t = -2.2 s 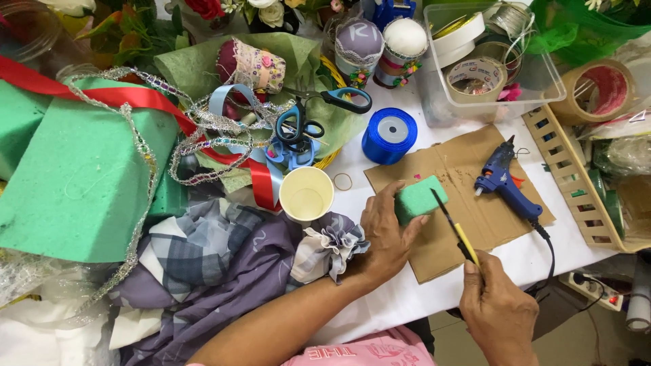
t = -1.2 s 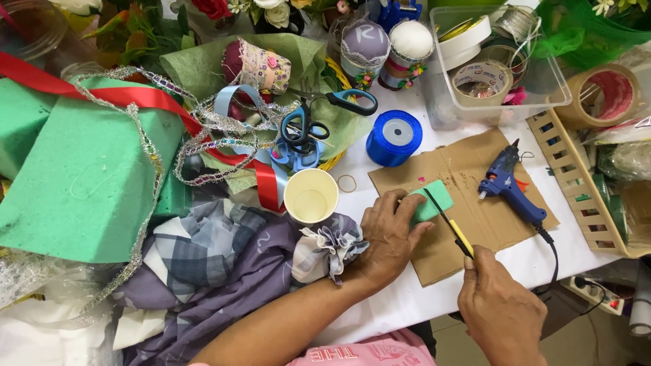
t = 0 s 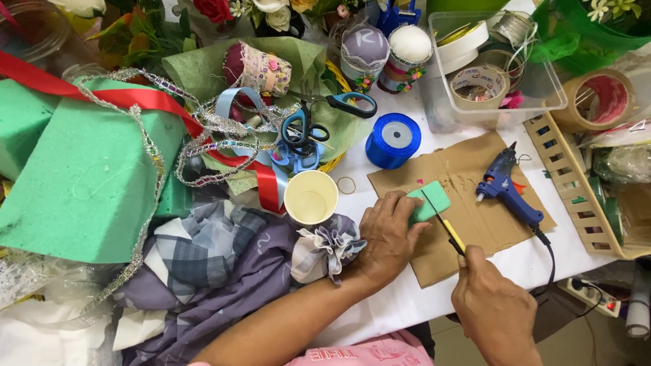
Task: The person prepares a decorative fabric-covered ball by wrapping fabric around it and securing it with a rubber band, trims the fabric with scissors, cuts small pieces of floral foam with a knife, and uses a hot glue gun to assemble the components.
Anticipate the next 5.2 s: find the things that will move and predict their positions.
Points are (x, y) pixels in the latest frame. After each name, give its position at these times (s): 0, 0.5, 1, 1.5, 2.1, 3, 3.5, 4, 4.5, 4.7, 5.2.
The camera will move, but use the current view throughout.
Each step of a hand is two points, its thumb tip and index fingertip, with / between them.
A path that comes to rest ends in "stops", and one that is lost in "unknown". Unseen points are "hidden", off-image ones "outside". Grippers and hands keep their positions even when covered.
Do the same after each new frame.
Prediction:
yellow utility knife: (453, 235) (450, 238) (452, 236) (448, 236) (440, 241) (440, 238) (451, 234) (510, 214) (458, 148) (441, 117) (370, 86)
small green foam block: (428, 201) (428, 201) (429, 201) (429, 202) (428, 203) (413, 204) (412, 202) (435, 227) (389, 221) (361, 196) (212, 119)
left hand: (427, 224)/(419, 204) (427, 224)/(418, 206) (427, 225)/(418, 206) (427, 225)/(418, 206) (428, 225)/(418, 206) (424, 214)/(404, 194) (420, 218)/(402, 181) (445, 255)/(428, 208) (395, 246)/(383, 192) (371, 219)/(352, 166) (202, 132)/(173, 85)
right hand: (467, 262)/(473, 266) (466, 272)/(463, 266) (460, 265)/(470, 262) (459, 263)/(468, 268) (445, 262)/(456, 268) (449, 264)/(461, 266) (463, 251)/(447, 261) (516, 218)/(508, 268) (461, 157)/(445, 173) (448, 122)/(457, 173) (378, 102)/(358, 85)

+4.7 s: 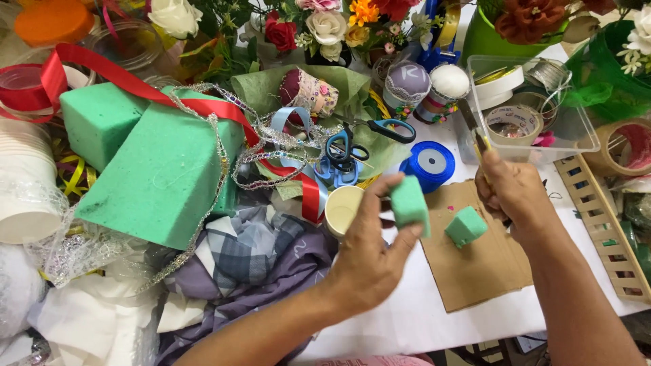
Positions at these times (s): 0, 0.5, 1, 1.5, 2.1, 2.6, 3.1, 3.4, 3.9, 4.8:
yellow utility knife: (481, 144) (418, 112) (371, 112) (370, 108) (366, 110) (383, 113) stops
small green foam block: (410, 205) (293, 126) (283, 123) (286, 123) (313, 139) (370, 174) (364, 190) (353, 203) (341, 209) (346, 213)
left hand: (417, 227)/(402, 179) (288, 136)/(263, 97) (279, 131)/(256, 95) (281, 130)/(258, 95) (310, 139)/(296, 112) (381, 193)/(354, 128) (345, 223)/(334, 152) (346, 239)/(344, 155) (340, 246)/(348, 161) (327, 212)/(332, 190)
right hand: (488, 150)/(493, 198) (424, 126)/(405, 111) (380, 118)/(364, 113) (386, 121)/(375, 100) (380, 132)/(387, 108) (370, 170)/(345, 130) (360, 200)/(355, 158) (348, 216)/(341, 179) (357, 208)/(352, 205) (426, 218)/(410, 208)

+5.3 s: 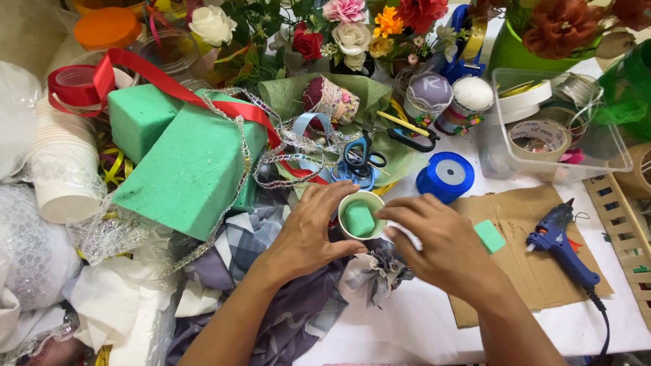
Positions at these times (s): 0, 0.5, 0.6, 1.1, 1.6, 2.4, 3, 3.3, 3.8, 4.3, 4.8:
yellow utility knife: (403, 123) (403, 123) (403, 123) (403, 123) (403, 123) (403, 123) (403, 123) (384, 118) (413, 119) (504, 245) (507, 279)
small green foam block: (358, 219) (352, 217) (353, 217) (497, 286) (482, 250) (484, 268) (469, 272) stops
left hand: (363, 251)/(357, 188) (364, 250)/(359, 185) (367, 246)/(359, 183) (363, 239)/(353, 182) (389, 241)/(394, 208) (414, 269)/(422, 242) (457, 357)/(481, 333) (455, 359)/(479, 336) (456, 343)/(476, 318) (453, 316)/(468, 281) (462, 300)/(464, 265)
right hand: (386, 232)/(378, 216) (334, 246)/(349, 232) (331, 239)/(347, 225) (547, 296)/(511, 279) (508, 260)/(491, 241) (519, 286)/(501, 262) (442, 170)/(437, 154) (403, 130)/(405, 133) (460, 128)/(442, 132) (517, 276)/(495, 235) (518, 307)/(502, 291)

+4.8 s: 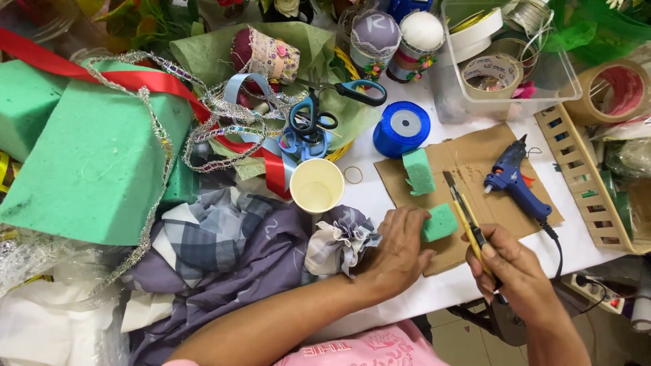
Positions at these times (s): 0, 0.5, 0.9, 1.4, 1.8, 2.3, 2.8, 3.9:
yellow utility knife: (471, 226) (475, 252) (472, 261) (467, 258) (467, 259) (464, 257) (461, 257) (521, 224)
right hand: (482, 251)/(467, 238) (483, 280)/(489, 278) (481, 287)/(487, 277) (477, 283)/(482, 270) (476, 287)/(481, 279) (473, 287)/(483, 291) (469, 286)/(482, 293) (530, 248)/(528, 281)

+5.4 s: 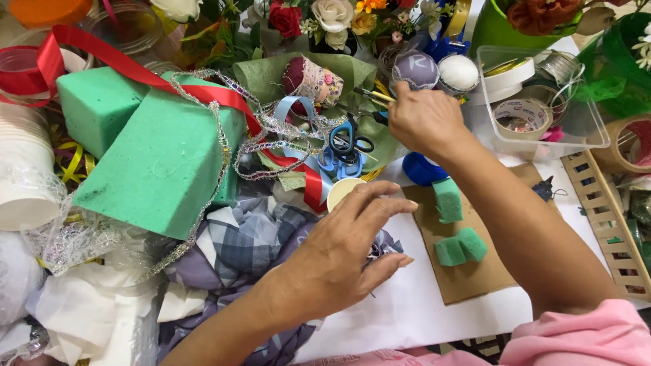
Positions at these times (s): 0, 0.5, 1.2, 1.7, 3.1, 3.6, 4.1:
small green foam block: (471, 244) (471, 244) (412, 203) (357, 184) (337, 205) (347, 208) (349, 208)
white paper cup: (344, 193) (344, 193) (353, 203) (351, 208) (345, 204) (355, 203) (355, 204)
left hand: (406, 258)/(411, 208) (375, 219)/(375, 167) (361, 225)/(368, 173) (356, 213)/(355, 167) (346, 231)/(336, 188) (346, 230)/(339, 187) (355, 233)/(354, 177)
right hand: (396, 101)/(399, 91) (473, 213)/(471, 199) (420, 217)/(409, 178) (367, 186)/(353, 164) (347, 211)/(347, 197) (370, 204)/(362, 216) (379, 214)/(381, 223)

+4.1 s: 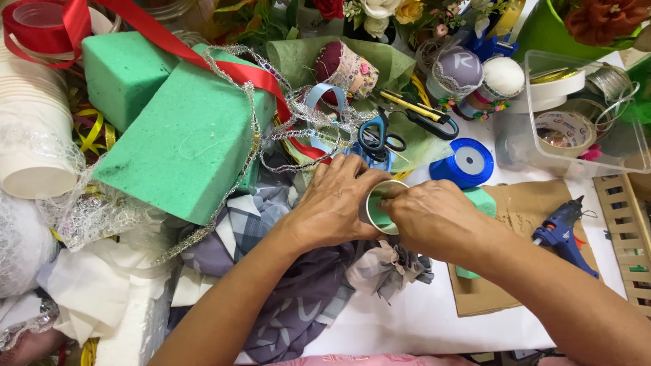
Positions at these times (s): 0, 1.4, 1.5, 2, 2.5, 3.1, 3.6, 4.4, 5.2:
small green foam cube: (467, 271) (464, 236) (469, 238) (475, 239) stops
fabric-wrapped ball: (388, 267) (388, 267) (388, 267) (388, 272) (441, 230) (390, 196) (378, 205) (390, 219) (387, 219)
white paper cup: (384, 207) (389, 206) (389, 206) (389, 206) (389, 206) (372, 216) (364, 226) (372, 243) hidden
left hand: (383, 238)/(388, 179) (395, 255)/(376, 218) (372, 270)/(368, 242) (382, 294)/(389, 279) (395, 273)/(408, 238) (386, 245)/(363, 174) (388, 234)/(365, 167) (392, 251)/(381, 187) (391, 236)/(394, 206)
right hand: (409, 220)/(409, 230) (462, 254)/(473, 224) (462, 248)/(476, 223) (412, 306)/(396, 289) (458, 247)/(449, 190) (392, 219)/(386, 164) (369, 223)/(370, 183) (389, 242)/(384, 195) (389, 239)/(389, 192)

